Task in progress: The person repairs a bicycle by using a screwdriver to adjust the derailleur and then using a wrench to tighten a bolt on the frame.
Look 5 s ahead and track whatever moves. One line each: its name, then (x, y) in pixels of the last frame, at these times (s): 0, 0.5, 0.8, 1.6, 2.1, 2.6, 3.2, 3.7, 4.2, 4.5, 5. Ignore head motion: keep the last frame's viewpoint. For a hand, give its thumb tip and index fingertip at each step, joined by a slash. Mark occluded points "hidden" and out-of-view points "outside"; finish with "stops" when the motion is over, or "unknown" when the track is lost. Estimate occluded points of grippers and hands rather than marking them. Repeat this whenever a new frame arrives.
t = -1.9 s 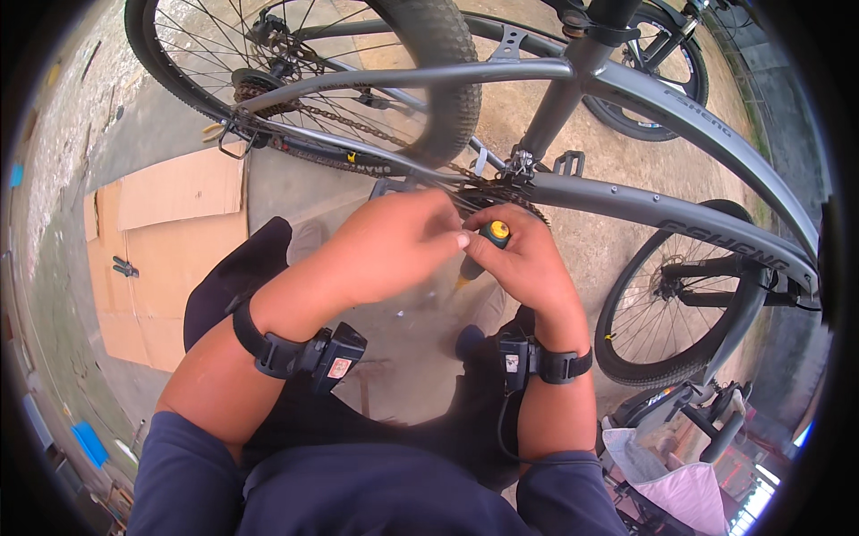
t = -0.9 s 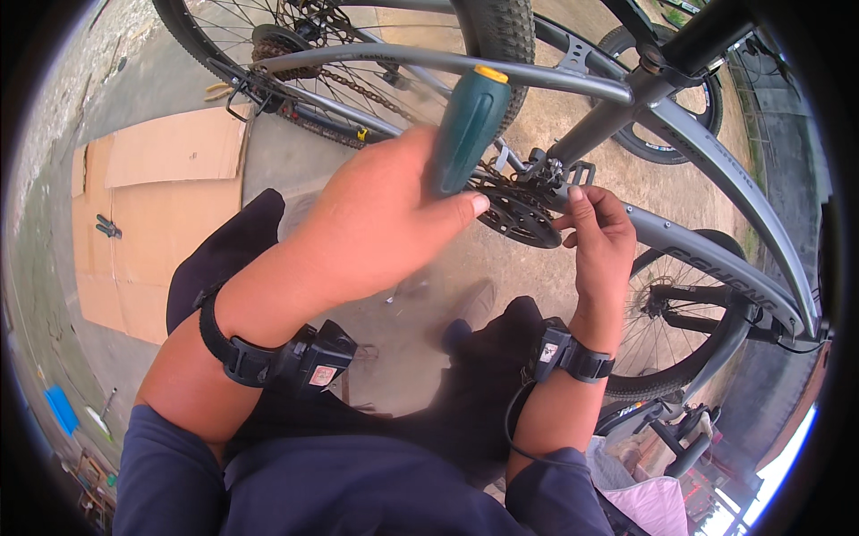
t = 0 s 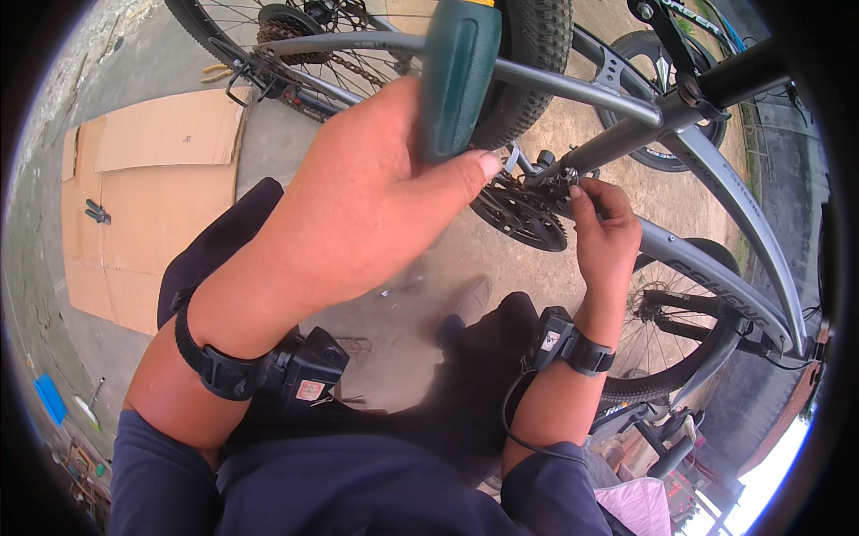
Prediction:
right hand: (575, 192)/(581, 185) (570, 190)/(576, 188) (567, 187)/(574, 188) (576, 190)/(578, 184) (553, 201)/(589, 174) (541, 202)/(585, 157) stops

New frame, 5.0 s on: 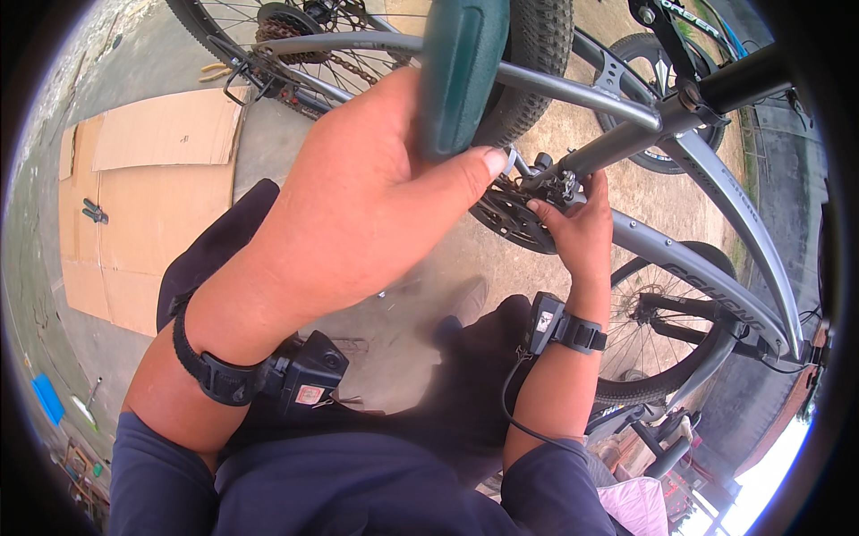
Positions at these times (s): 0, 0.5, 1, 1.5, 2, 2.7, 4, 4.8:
green screwdriver with yellow cap: (455, 96) (455, 101) (459, 103) (462, 97) (445, 73) (148, 198) (207, 245) (209, 224)
left hand: (503, 162)/(480, 107) (491, 167)/(471, 116) (495, 168)/(475, 117) (501, 165)/(480, 115) (496, 121)/(484, 77) (156, 215)/(158, 196) (219, 267)/(215, 252) (218, 229)/(208, 221)
right hand: (534, 205)/(584, 165) (538, 202)/(584, 165) (547, 205)/(580, 212) (577, 189)/(569, 200) (572, 188)/(570, 202) (585, 176)/(576, 188) (551, 253)/(533, 275) (422, 285)/(429, 281)

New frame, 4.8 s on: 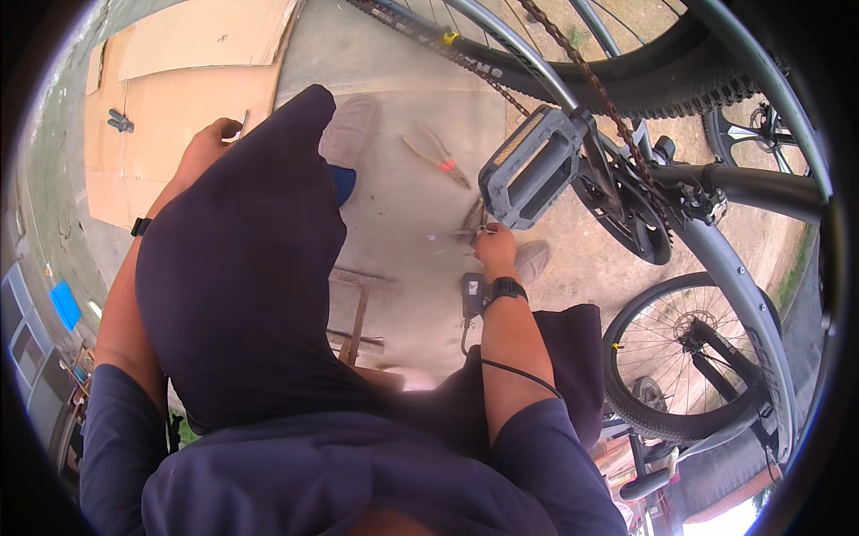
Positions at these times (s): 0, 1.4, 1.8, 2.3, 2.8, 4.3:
green screwdriver with yellow cap: (239, 134) (265, 129) (263, 131) (261, 130) (263, 127) hidden
silver combination wrench: (463, 233) hidden (443, 237) (442, 235) (442, 233) (646, 238)
left hand: (248, 141)/(239, 131) (263, 131)/(260, 118) (262, 131)/(258, 119) (267, 127)/(261, 117) (266, 125)/(259, 117) (680, 211)/(661, 213)
right hand: (478, 232)/(485, 229) (480, 231)/(481, 232) (466, 230)/(481, 228) (457, 235)/(470, 224) (454, 238)/(459, 229) (630, 267)/(611, 247)

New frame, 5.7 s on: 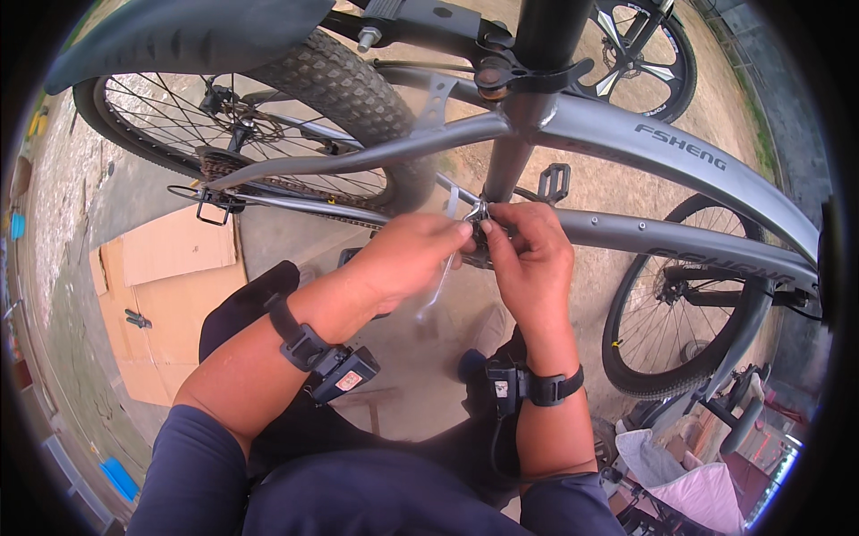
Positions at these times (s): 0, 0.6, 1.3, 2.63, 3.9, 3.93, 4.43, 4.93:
silver combination wrench: (447, 265) (454, 270) (458, 275) (439, 189) (443, 171) (453, 168) (450, 210) (427, 209)
left hand: (467, 227)/(469, 252) (471, 224)/(478, 250) (477, 234)/(465, 221) (466, 204)/(463, 200) (472, 211)/(470, 203) (475, 204)/(471, 199) (469, 212)/(465, 205) (460, 215)/(457, 206)

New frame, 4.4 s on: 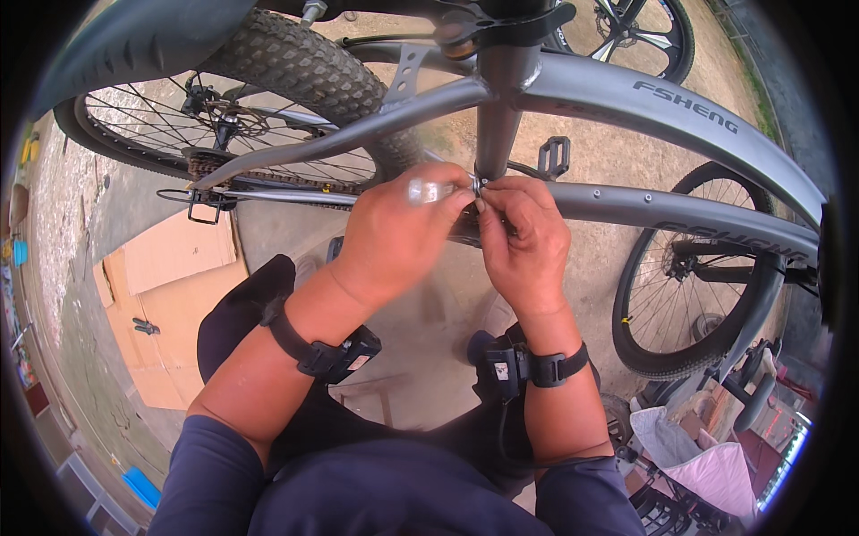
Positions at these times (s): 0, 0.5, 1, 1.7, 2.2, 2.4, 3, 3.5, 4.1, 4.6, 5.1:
silver combination wrench: (440, 190) (417, 191) (407, 201) (425, 244) (431, 257) (422, 170) (427, 176) (441, 162) (452, 170) stops
left hand: (461, 190)/(456, 183) (451, 195)/(448, 185) (444, 197)/(439, 182) (441, 223)/(448, 204) (446, 230)/(455, 213) (452, 187)/(450, 176) (453, 181)/(450, 176) (441, 192)/(443, 181) (459, 191)/(462, 180) (459, 183)/(466, 180) (460, 184)/(465, 184)

